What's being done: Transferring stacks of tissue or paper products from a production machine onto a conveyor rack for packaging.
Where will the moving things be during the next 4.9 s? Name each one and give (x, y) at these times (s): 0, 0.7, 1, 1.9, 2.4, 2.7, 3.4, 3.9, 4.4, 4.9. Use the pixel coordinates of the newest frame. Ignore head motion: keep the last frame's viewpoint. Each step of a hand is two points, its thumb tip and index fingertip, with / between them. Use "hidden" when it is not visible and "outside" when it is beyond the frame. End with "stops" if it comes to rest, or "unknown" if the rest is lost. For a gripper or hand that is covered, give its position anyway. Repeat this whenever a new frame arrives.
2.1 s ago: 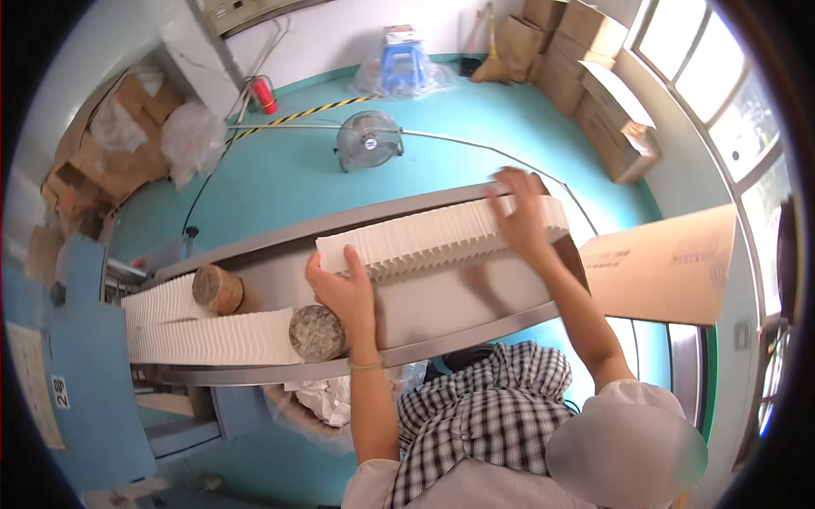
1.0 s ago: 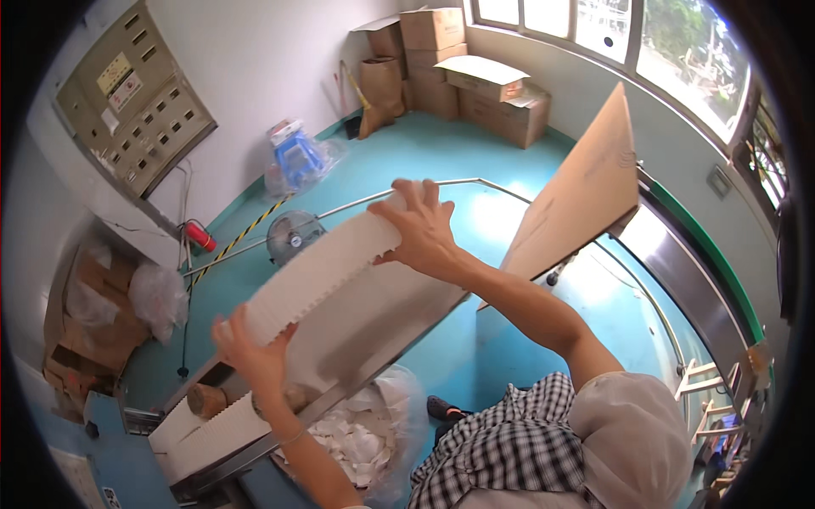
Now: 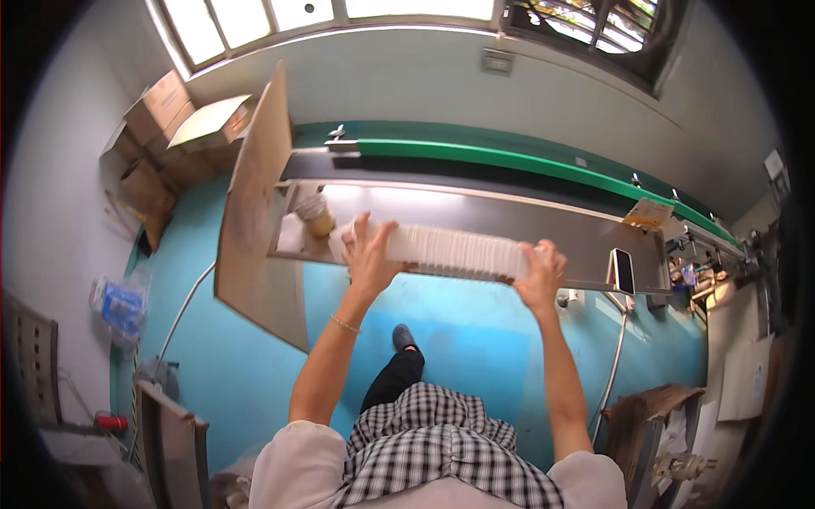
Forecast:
long row of white folded tissues: (446, 251) (458, 244) (437, 228) (419, 211) (412, 206) (415, 202) (410, 204) (406, 206) stops
small white tissue stack: hidden hidden hidden (541, 128) (578, 94) stops
small white tissue stack: hidden hidden hidden hidden (523, 134) (552, 104) stops
small white tissue stack: hidden hidden hidden hidden hidden (508, 131) (558, 110) stops
small white tissue stack: hidden hidden hidden hidden hidden hidden (506, 107) (543, 97) stops
small white tissue stack: hidden hidden hidden hidden hidden hidden hidden (477, 208) (512, 183) (512, 183)
left hand: (408, 268)/(395, 228) (392, 221)/(369, 216) (385, 232)/(355, 205) (503, 219)/(495, 207) (492, 223)/(488, 202) (489, 222)/(490, 196) (478, 222)/(480, 193) (475, 222)/(475, 194) (473, 220)/(469, 197) (469, 219)/(464, 199)
right hand: (509, 280)/(521, 248) (546, 254)/(549, 260) (500, 245)/(520, 238) (527, 203)/(522, 210) (510, 217)/(507, 222) (487, 211)/(492, 212) (485, 208)/(487, 214) (479, 208)/(482, 209) (488, 205)/(486, 207) (494, 212)/(489, 216)

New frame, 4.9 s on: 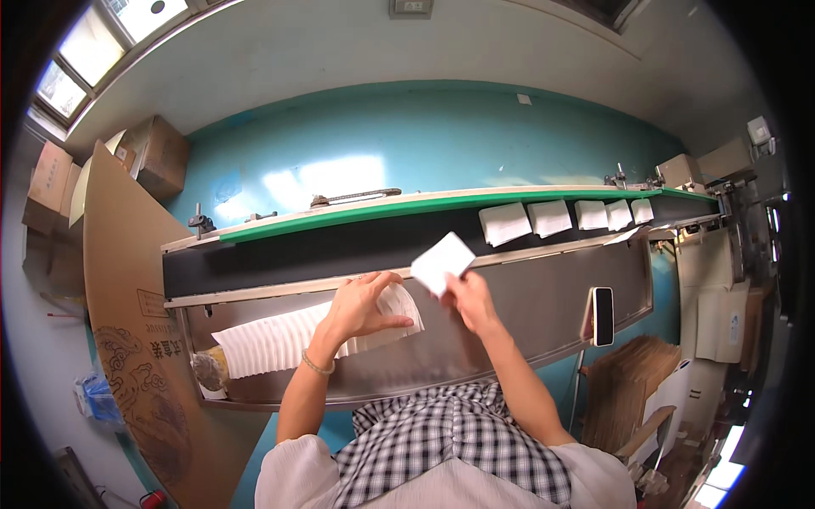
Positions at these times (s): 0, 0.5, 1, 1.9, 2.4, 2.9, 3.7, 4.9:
long row of white folded tissues: (316, 335) (308, 336) (308, 336) (302, 338) (303, 337) (298, 336) (300, 335) (285, 334)
small white tissue stack: (442, 263) (491, 225) (491, 225) (491, 225) (491, 225) hidden hidden hidden
small white tissue stack: hidden (420, 298) (557, 225) (557, 225) (557, 225) (557, 225) hidden hidden
small white tissue stack: hidden hidden (401, 308) (489, 223) (489, 223) (489, 223) (489, 223) hidden
small white tissue stack: hidden hidden hidden (422, 243) (589, 222) stops
small white tissue stack: hidden hidden hidden hidden (381, 325) (406, 280) (517, 235) (517, 235)
small white tissue stack: hidden hidden hidden hidden hidden hidden (403, 251) (501, 221)
left hand: (410, 324)/(397, 282) (400, 331)/(386, 288) (392, 337)/(379, 287) (384, 336)/(371, 292) (373, 341)/(363, 290) (376, 338)/(360, 297) (366, 337)/(350, 295) (341, 340)/(334, 286)
right hand: (442, 278)/(435, 279) (424, 299)/(421, 297) (399, 305)/(399, 299) (415, 270)/(408, 271) (384, 309)/(383, 314) (407, 277)/(402, 281) (400, 271)/(397, 270) (354, 306)/(355, 312)

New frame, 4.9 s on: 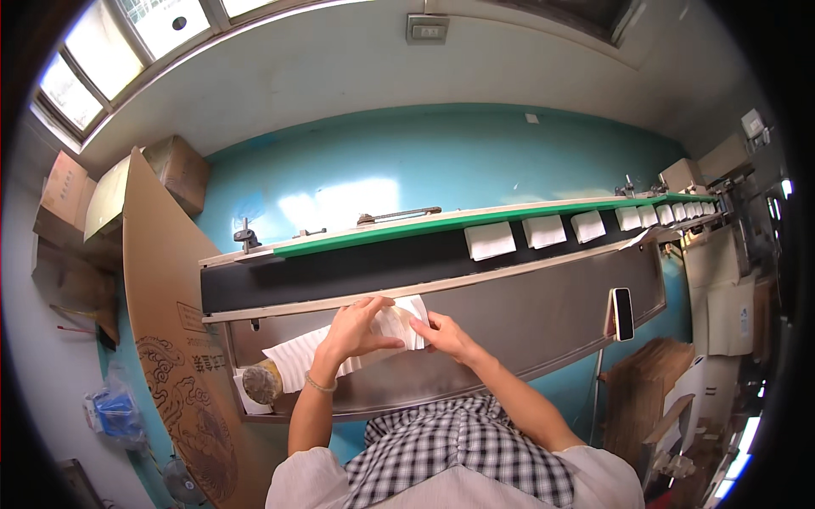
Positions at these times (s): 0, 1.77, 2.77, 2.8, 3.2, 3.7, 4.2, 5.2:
long row of white folded tissues: (344, 344) (336, 342) (330, 344) (328, 343) (331, 340) (327, 342) (318, 347) (315, 346)
left hand: (402, 346)/(393, 295) (394, 340)/(385, 292) (387, 341)/(374, 292) (386, 340)/(373, 293) (383, 336)/(368, 298) (373, 340)/(358, 299) (369, 342)/(353, 298) (359, 344)/(342, 302)
right hand: (413, 314)/(409, 321) (405, 303)/(401, 306) (392, 307)/(391, 306) (389, 311)/(390, 308) (398, 307)/(398, 308) (378, 312)/(380, 306) (372, 305)/(377, 303) (360, 311)/(368, 306)

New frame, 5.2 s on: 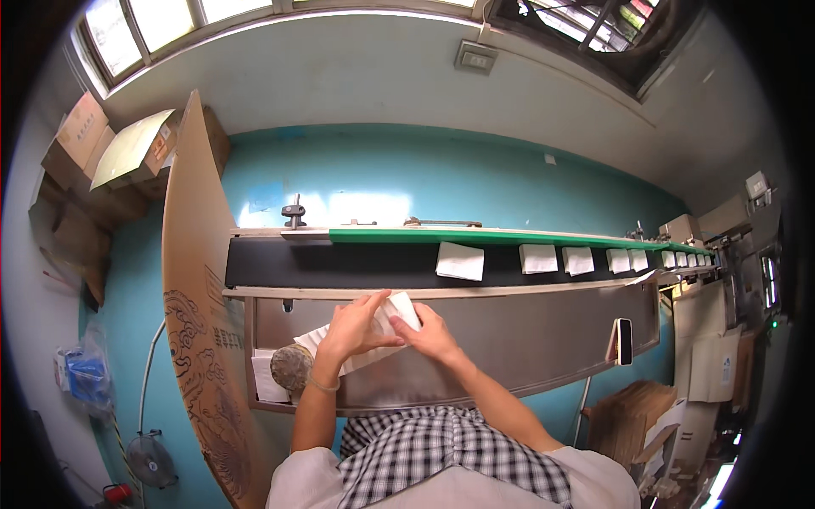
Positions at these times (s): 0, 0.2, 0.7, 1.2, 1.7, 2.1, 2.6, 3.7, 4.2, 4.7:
long row of white folded tissues: (354, 337) (357, 338) (358, 339) (350, 342) (350, 338) (350, 341) (342, 347) (364, 340) (368, 335) (383, 330)
small white tissue stack: (404, 309) (407, 316) (451, 260) (536, 262) (536, 262) (536, 262) (536, 262) (536, 262) hidden hidden
small white tissue stack: hidden hidden hidden (404, 316) (479, 263) (479, 263) (479, 263) (479, 263) hidden hidden
small white tissue stack: hidden hidden hidden hidden (395, 322) (440, 257) (440, 257) hidden hidden hidden
small white tissue stack: hidden hidden hidden hidden hidden hidden (402, 296) (547, 246) stops
small white tissue stack: hidden hidden hidden hidden hidden hidden hidden hidden (439, 266) (485, 256)
left hand: (402, 340)/(388, 296) (400, 343)/(386, 296) (401, 341)/(386, 301) (392, 344)/(377, 305) (385, 346)/(370, 304) (384, 345)/(369, 302) (377, 351)/(362, 311) (374, 364)/(332, 347) (392, 345)/(361, 307) (409, 344)/(364, 302)
right hand: (404, 308)/(406, 306) (410, 310)/(404, 314) (439, 283)/(432, 287) (412, 315)/(409, 313) (390, 317)/(388, 316) (402, 300)/(400, 296) (407, 306)/(402, 308) (396, 321)/(389, 323) (435, 292)/(430, 294) (413, 322)/(405, 318)

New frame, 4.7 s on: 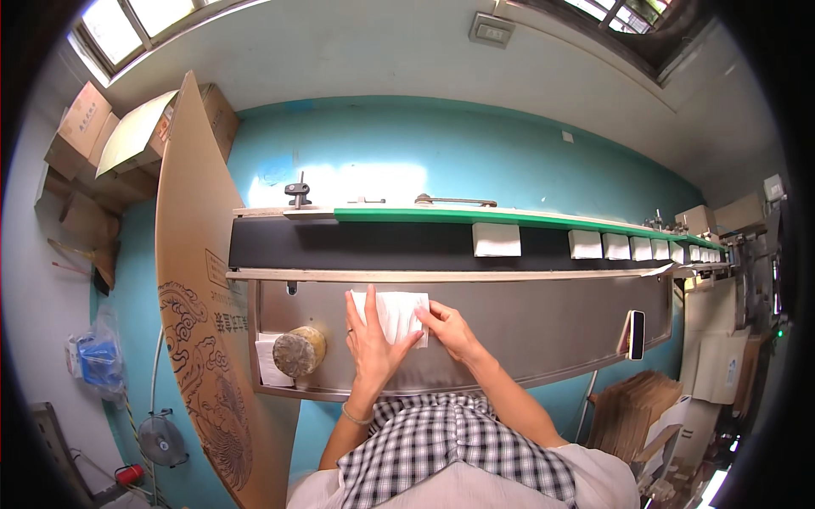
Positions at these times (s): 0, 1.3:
right hand: (420, 307)/(412, 302) (444, 287)/(439, 284)

